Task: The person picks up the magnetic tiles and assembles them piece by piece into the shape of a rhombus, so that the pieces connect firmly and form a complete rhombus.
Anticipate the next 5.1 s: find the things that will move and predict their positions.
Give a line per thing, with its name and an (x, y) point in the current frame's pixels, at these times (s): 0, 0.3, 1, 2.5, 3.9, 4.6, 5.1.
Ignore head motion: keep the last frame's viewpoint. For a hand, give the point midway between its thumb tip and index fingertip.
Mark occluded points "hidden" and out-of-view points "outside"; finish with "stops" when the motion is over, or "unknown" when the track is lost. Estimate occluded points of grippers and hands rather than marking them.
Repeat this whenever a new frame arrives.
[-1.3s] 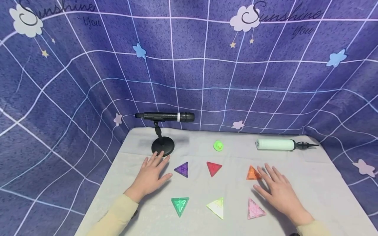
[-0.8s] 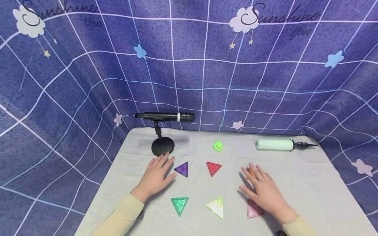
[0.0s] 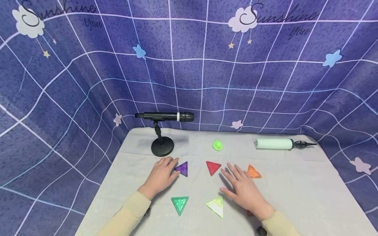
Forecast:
dark green triangular magnetic tile: (180, 204) (180, 204) (180, 204) (178, 204) (180, 199) (183, 192) (184, 186)
left hand: (174, 165) (175, 167) (177, 167) (179, 169) (176, 169) (172, 171) (172, 173)
right hand: (217, 179) (209, 184) (191, 193) (172, 209) (175, 203) (179, 194) (180, 189)

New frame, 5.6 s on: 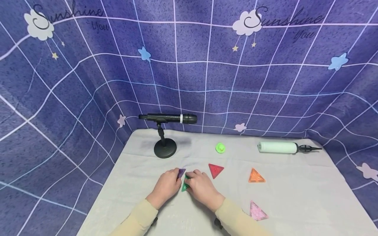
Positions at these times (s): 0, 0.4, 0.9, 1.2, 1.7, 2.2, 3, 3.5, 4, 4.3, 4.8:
right hand: (182, 186) (182, 184) (181, 182) (182, 181) (181, 180) (181, 180) (181, 180) (181, 179) (183, 178) (187, 176) (199, 170)

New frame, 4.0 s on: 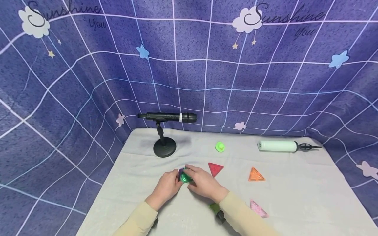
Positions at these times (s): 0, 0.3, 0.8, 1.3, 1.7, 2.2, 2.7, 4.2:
right hand: (182, 178) (187, 175) (199, 169) (211, 168) (213, 169) (213, 168) (213, 168) (210, 171)

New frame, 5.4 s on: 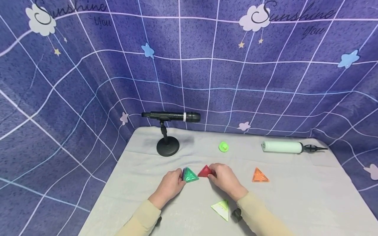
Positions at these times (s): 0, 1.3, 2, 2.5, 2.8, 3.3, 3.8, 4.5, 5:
red triangular magnetic tile: (205, 172) (197, 172) (195, 171) stops
right hand: (205, 175) (195, 176) (193, 176) (191, 176) (191, 176) (192, 177) (192, 177) (193, 178) (204, 175)

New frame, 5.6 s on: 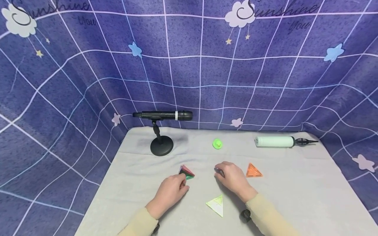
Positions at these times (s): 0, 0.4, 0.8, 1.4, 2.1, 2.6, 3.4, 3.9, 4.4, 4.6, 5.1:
lime green triangular magnetic tile: (217, 205) (217, 205) (217, 205) (217, 205) (217, 205) (216, 204) (214, 194) (212, 187) (213, 182) (214, 181) (215, 178)
orange triangular magnetic tile: (253, 171) (253, 171) (253, 172) (253, 172) (252, 172) (252, 172) (243, 174) (236, 175) (232, 177) (231, 179) (228, 181)
left hand: (182, 186) (196, 193) (206, 201) (209, 205) (209, 204) (208, 203) (203, 196) (203, 191) (203, 186) (204, 185) (206, 184)
right hand: (212, 171) (223, 169) (237, 168) (243, 171) (245, 170) (244, 170) (235, 173) (228, 174) (226, 175) (224, 176) (221, 179)

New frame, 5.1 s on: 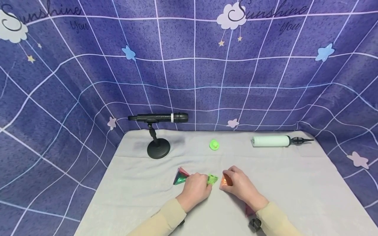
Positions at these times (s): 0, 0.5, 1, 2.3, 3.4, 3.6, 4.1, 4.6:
left hand: (203, 186) (205, 184) (206, 183) (209, 185) (210, 187) stops
right hand: (218, 180) (216, 181) (214, 182) (215, 181) (215, 182) (215, 182) (216, 182) (230, 189)

